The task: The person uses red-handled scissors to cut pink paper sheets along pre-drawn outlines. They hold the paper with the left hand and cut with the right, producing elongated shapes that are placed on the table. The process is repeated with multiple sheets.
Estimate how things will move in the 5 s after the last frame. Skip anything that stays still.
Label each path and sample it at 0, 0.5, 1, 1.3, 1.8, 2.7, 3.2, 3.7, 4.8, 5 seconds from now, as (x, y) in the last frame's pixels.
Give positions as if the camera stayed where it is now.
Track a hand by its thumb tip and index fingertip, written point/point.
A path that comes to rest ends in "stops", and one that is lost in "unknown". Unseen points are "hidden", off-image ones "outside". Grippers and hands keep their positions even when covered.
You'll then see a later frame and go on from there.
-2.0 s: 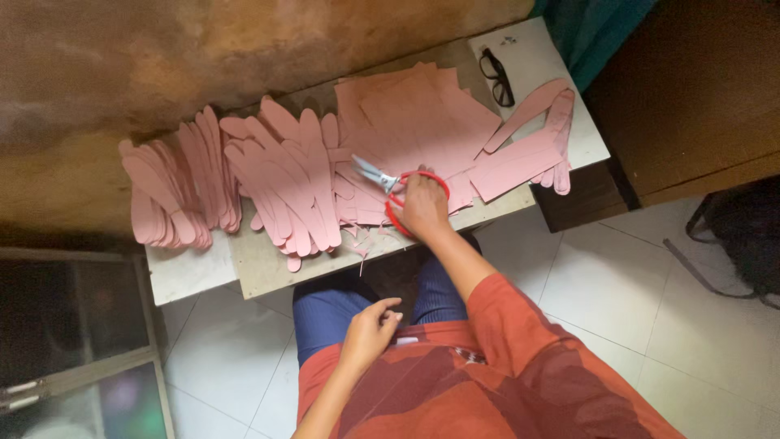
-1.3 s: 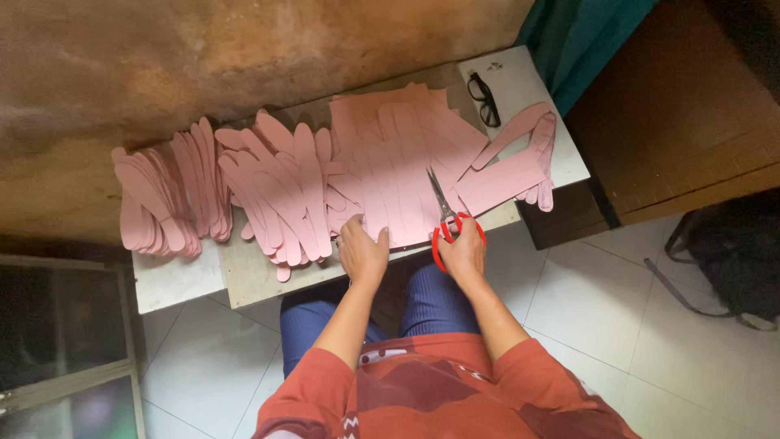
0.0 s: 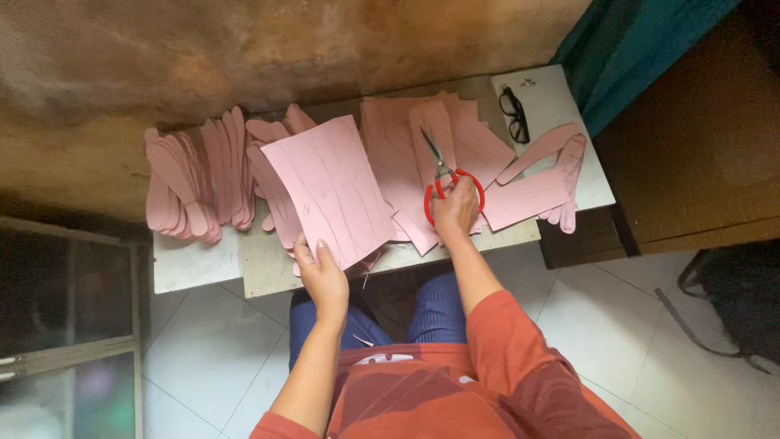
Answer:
red-handled scissors: (445, 177) (528, 256) (514, 271) (469, 263) (433, 300) (418, 318) (422, 333) (417, 322) (433, 316) (435, 318)
wide pink sheet with several outlines: (329, 191) (355, 197) (401, 206) stops
narrow pink outlined paper: (433, 144) (445, 189) (413, 217) (360, 198) (315, 183) (314, 180) (287, 179) (324, 186) (351, 187) (351, 188)
left hand: (318, 241)/(309, 229) (415, 195)/(377, 163) (348, 232)/(345, 213) (391, 247)/(380, 236) (340, 232)/(328, 218) (347, 236)/(333, 215) (332, 238)/(313, 214) (358, 250)/(345, 227) (382, 255)/(366, 229) (383, 256)/(366, 228)
right hand: (430, 179)/(455, 164) (485, 253)/(504, 258) (464, 274)/(485, 276) (441, 278)/(447, 269) (429, 321)/(422, 314) (417, 340)/(396, 324) (419, 368)/(406, 338) (416, 354)/(404, 334) (427, 333)/(424, 338) (430, 337)/(431, 348)

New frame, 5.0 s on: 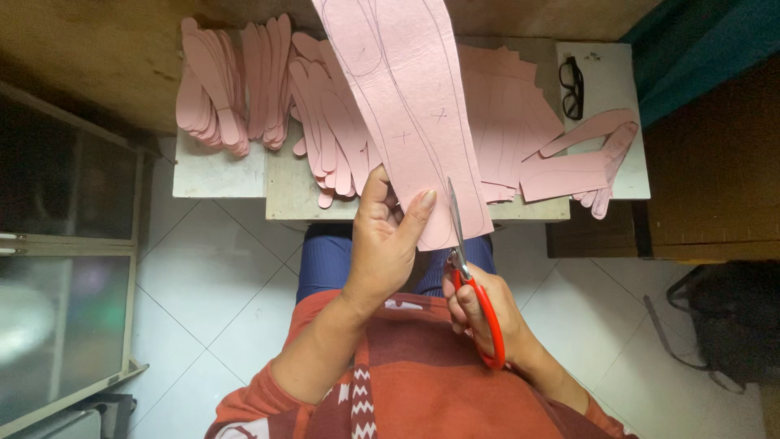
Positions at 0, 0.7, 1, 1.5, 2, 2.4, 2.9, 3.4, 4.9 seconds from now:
narrow pink outlined paper: (412, 119) (407, 123) (415, 116) (420, 126) (438, 143) (436, 145) (432, 145) (422, 167) (435, 194)
left hand: (429, 198)/(417, 166) (420, 193)/(414, 164) (410, 187)/(402, 155) (417, 196)/(412, 173) (435, 215)/(429, 187) (435, 216)/(431, 187) (432, 214)/(428, 185) (415, 194)/(411, 170) (430, 221)/(416, 179)
right hand: (462, 285)/(451, 299) (460, 286)/(465, 305) (474, 297)/(434, 292) (474, 279)/(436, 282) (472, 282)/(454, 293) (461, 282)/(462, 297) (462, 279)/(467, 302) (468, 294)/(464, 311) (448, 308)/(447, 285)

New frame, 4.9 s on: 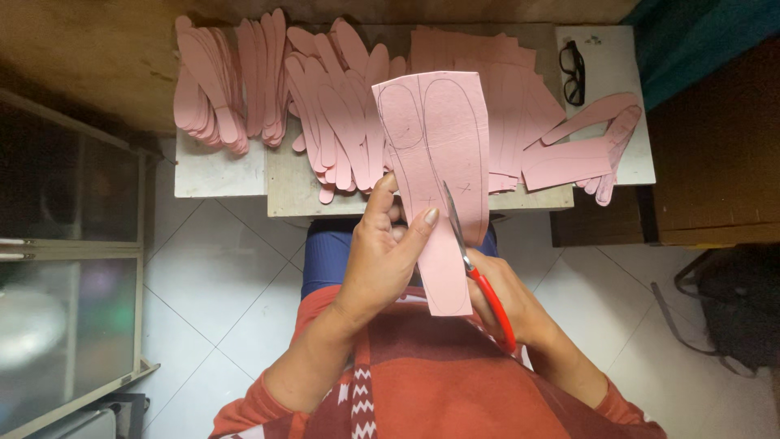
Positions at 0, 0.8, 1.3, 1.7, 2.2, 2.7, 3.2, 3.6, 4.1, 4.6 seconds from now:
narrow pink outlined paper: (435, 185) (438, 179) (451, 219) (446, 216) (441, 223) (453, 248) (454, 247) (460, 255) (460, 255) (460, 249)
left hand: (431, 213)/(416, 171) (424, 199)/(412, 162) (434, 210)/(425, 173) (434, 204)/(425, 171) (418, 175)/(411, 153) (436, 191)/(429, 161) (435, 190)/(427, 164) (441, 198)/(434, 171) (441, 194)/(435, 170) (438, 186)/(428, 162)
right hand: (452, 299)/(450, 276) (461, 278)/(450, 272) (449, 292)/(437, 250) (444, 288)/(441, 256) (450, 279)/(449, 274) (442, 293)/(444, 262) (439, 293)/(443, 261) (450, 290)/(447, 251) (444, 286)/(447, 259) (452, 279)/(457, 270)

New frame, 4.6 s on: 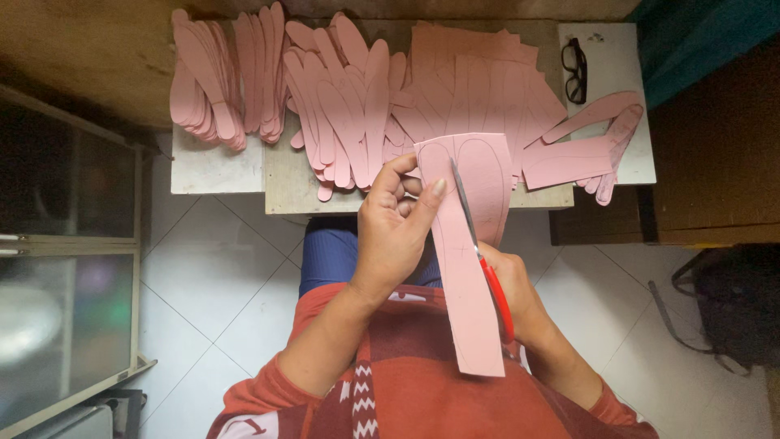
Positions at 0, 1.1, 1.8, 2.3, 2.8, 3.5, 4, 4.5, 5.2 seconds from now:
red-handled scissors: (481, 259) (481, 232) (466, 111) (459, 205) (460, 227) (465, 234) (468, 238) (477, 236) (489, 242)
narrow pink outlined paper: (459, 249) (467, 254) (432, 141) (432, 217) (430, 254) (436, 263) (440, 264) (421, 264) (405, 270)
left hand: (438, 186)/(429, 161) (449, 172)/(445, 166) (429, 58)/(432, 61) (433, 152)/(434, 159) (434, 184)/(435, 166) (442, 189)/(443, 176) (445, 190)/(445, 181) (456, 193)/(454, 184) (462, 203)/(462, 193)
right hand: (451, 279)/(457, 269) (464, 235)/(456, 229) (456, 108)/(445, 133) (438, 222)/(444, 210) (446, 247)/(439, 211) (453, 261)/(441, 209) (455, 253)/(447, 240) (472, 258)/(455, 244) (491, 265)/(471, 258)

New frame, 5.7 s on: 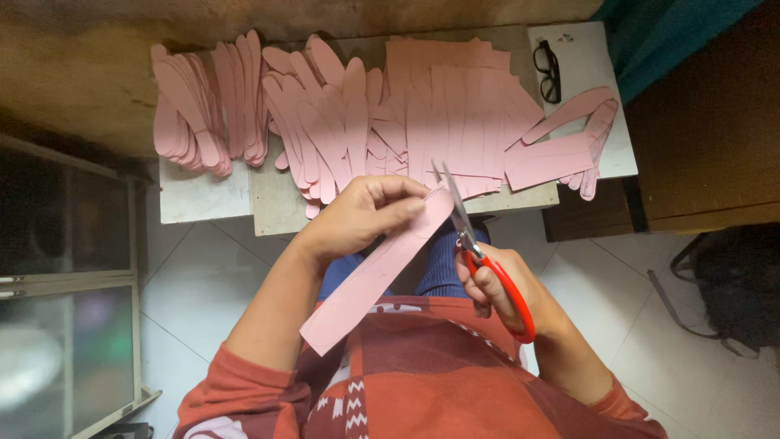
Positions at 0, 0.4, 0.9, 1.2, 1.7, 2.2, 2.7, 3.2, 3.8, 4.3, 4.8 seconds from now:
red-handled scissors: (474, 249) (462, 233) (469, 235) (467, 239) (462, 245) (461, 242) (463, 245) (459, 254) (462, 248) (462, 254) (464, 259)
narrow pink outlined paper: (377, 271) (355, 226) (347, 238) (337, 223) (321, 179) (324, 203) (326, 194) (314, 157) (339, 122) (366, 115) (378, 114)
left hand: (415, 202)/(431, 200) (437, 195)/(432, 164) (440, 204)/(439, 174) (434, 203)/(418, 163) (428, 198)/(413, 158) (433, 203)/(422, 180) (435, 204)/(426, 182) (424, 206)/(418, 179) (435, 202)/(417, 194) (433, 204)/(418, 179) (424, 208)/(408, 188)
right hand: (482, 266)/(467, 281) (470, 246)/(429, 253) (491, 264)/(427, 242) (493, 269)/(437, 259) (482, 270)/(437, 267) (463, 275)/(430, 247) (468, 276)/(440, 263) (461, 277)/(453, 281) (461, 273)/(435, 247) (459, 277)/(454, 274) (456, 272)/(464, 285)

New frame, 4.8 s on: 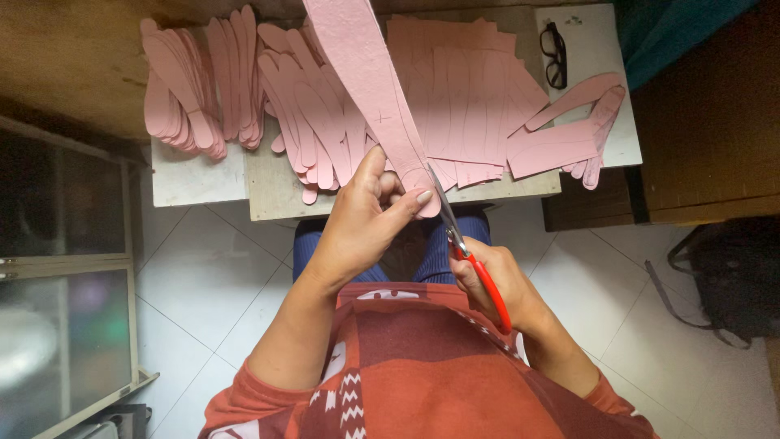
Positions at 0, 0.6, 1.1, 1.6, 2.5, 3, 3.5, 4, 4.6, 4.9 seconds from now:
red-handled scissors: (463, 248) (467, 250) (465, 249) (462, 253) (467, 260) (475, 269) (478, 285) (463, 218) (463, 206) (464, 231)
narrow pink outlined paper: (378, 95) (420, 109) (413, 110) (390, 117) (408, 143) (413, 161) (418, 173) (430, 188) (434, 190) (440, 219)
left hand: (424, 194)/(407, 174) (434, 200)/(419, 156) (434, 197)/(416, 154) (410, 171)/(400, 144) (429, 194)/(415, 158) (416, 180)/(406, 155) (423, 188)/(412, 164) (433, 198)/(423, 178) (426, 187)/(418, 162) (427, 179)/(419, 155)
right hand: (455, 260)/(462, 274) (452, 263)/(443, 242) (452, 256)/(455, 266) (448, 260)/(461, 274) (442, 253)/(445, 253) (449, 255)/(446, 254) (449, 261)/(440, 239) (443, 251)/(448, 254) (445, 255)/(448, 263) (441, 263)/(446, 235)

